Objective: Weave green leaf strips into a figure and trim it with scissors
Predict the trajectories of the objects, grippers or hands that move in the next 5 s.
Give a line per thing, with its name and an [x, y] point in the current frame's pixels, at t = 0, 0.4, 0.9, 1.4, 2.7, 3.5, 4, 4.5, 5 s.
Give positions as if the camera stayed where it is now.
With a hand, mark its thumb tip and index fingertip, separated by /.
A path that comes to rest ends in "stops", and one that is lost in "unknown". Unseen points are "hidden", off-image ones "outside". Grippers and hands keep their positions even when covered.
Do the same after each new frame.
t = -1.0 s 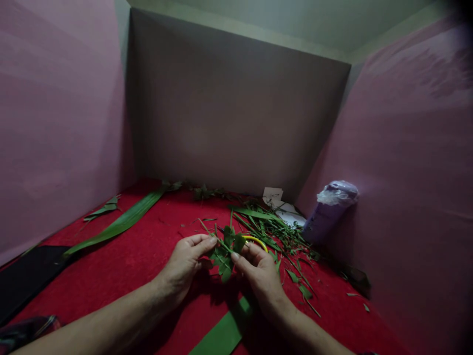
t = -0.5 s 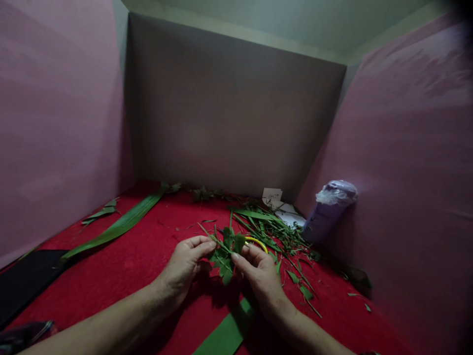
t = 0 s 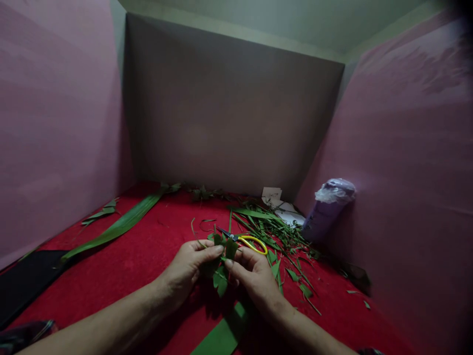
woven green leaf figure: [221, 259] [220, 261] [219, 264] [218, 262] [221, 261] [219, 250] [223, 243] stops
left hand: [223, 247]/[223, 251] [223, 249]/[224, 251] [225, 254]/[229, 255] [222, 253]/[226, 253] [224, 249]/[225, 254] [218, 242]/[218, 244] [216, 245]/[218, 242] [218, 248]/[216, 245] [216, 246]/[215, 247]
right hand: [226, 259]/[230, 265] [238, 249]/[238, 261] [237, 250]/[236, 264] [237, 250]/[238, 263] [235, 253]/[241, 268] [231, 255]/[234, 271] [235, 252]/[237, 266] [234, 251]/[237, 266] [237, 247]/[237, 253]

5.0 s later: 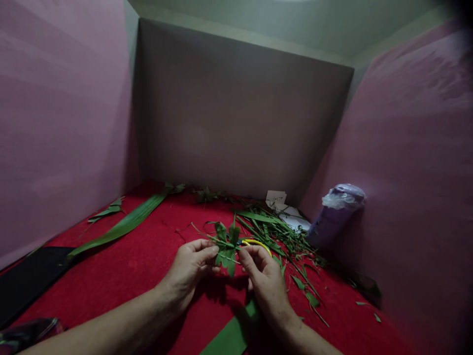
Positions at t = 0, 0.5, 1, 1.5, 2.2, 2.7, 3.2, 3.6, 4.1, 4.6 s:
woven green leaf figure: [227, 247] [228, 251] [224, 249] [213, 238] [211, 234] [220, 241] [222, 249] [222, 260] [222, 262] [223, 267]
scissors with yellow and red handles: [252, 245] [252, 245] [249, 246] [254, 241] [249, 263] [252, 261] [267, 250] [261, 254] [259, 259] [259, 259]
left hand: [221, 249]/[220, 249] [222, 246]/[220, 244] [219, 242]/[218, 243] [210, 232]/[206, 232] [206, 228]/[200, 228] [214, 235]/[210, 237] [219, 239]/[217, 238] [225, 251]/[227, 251] [221, 254]/[225, 252] [222, 263]/[227, 263]
right hand: [242, 250]/[242, 257] [242, 250]/[241, 261] [257, 248]/[254, 250] [257, 249]/[255, 234] [237, 263]/[242, 258] [237, 259]/[243, 258] [255, 241]/[255, 239] [249, 256]/[252, 249] [250, 262]/[250, 255] [248, 261]/[249, 255]

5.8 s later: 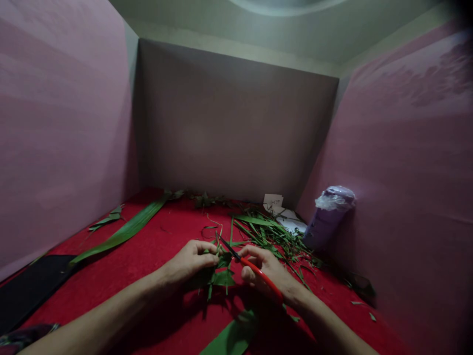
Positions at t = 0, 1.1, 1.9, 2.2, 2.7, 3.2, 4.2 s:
left hand: [220, 260]/[223, 262] [222, 256]/[224, 256] [221, 251]/[225, 249] [221, 251]/[223, 249] [224, 256]/[224, 260] [227, 266]/[226, 272] [234, 266]/[235, 274]
right hand: [239, 271]/[240, 264] [238, 266]/[241, 261] [242, 259]/[242, 258] [247, 257]/[242, 259] [241, 267]/[243, 268] [239, 263]/[241, 266] [236, 266]/[240, 270]

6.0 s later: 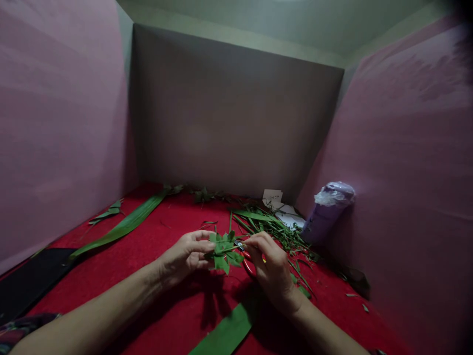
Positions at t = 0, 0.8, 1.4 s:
woven green leaf figure: [225, 251] [213, 245] [217, 242]
left hand: [216, 242]/[219, 235] [211, 226]/[210, 223] [212, 233]/[209, 229]
right hand: [249, 246]/[244, 250] [230, 257]/[235, 267] [230, 250]/[236, 263]

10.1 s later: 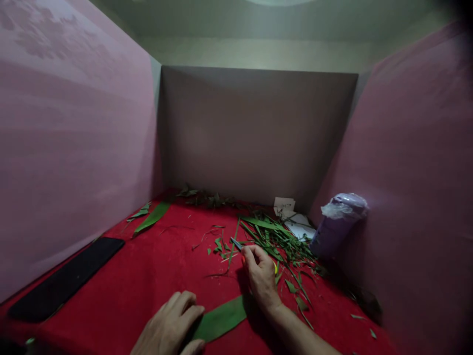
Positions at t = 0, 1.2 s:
broad green leaf strip: [221, 319] [227, 254]
left hand: [200, 331]/[207, 314] [161, 219]/[159, 217]

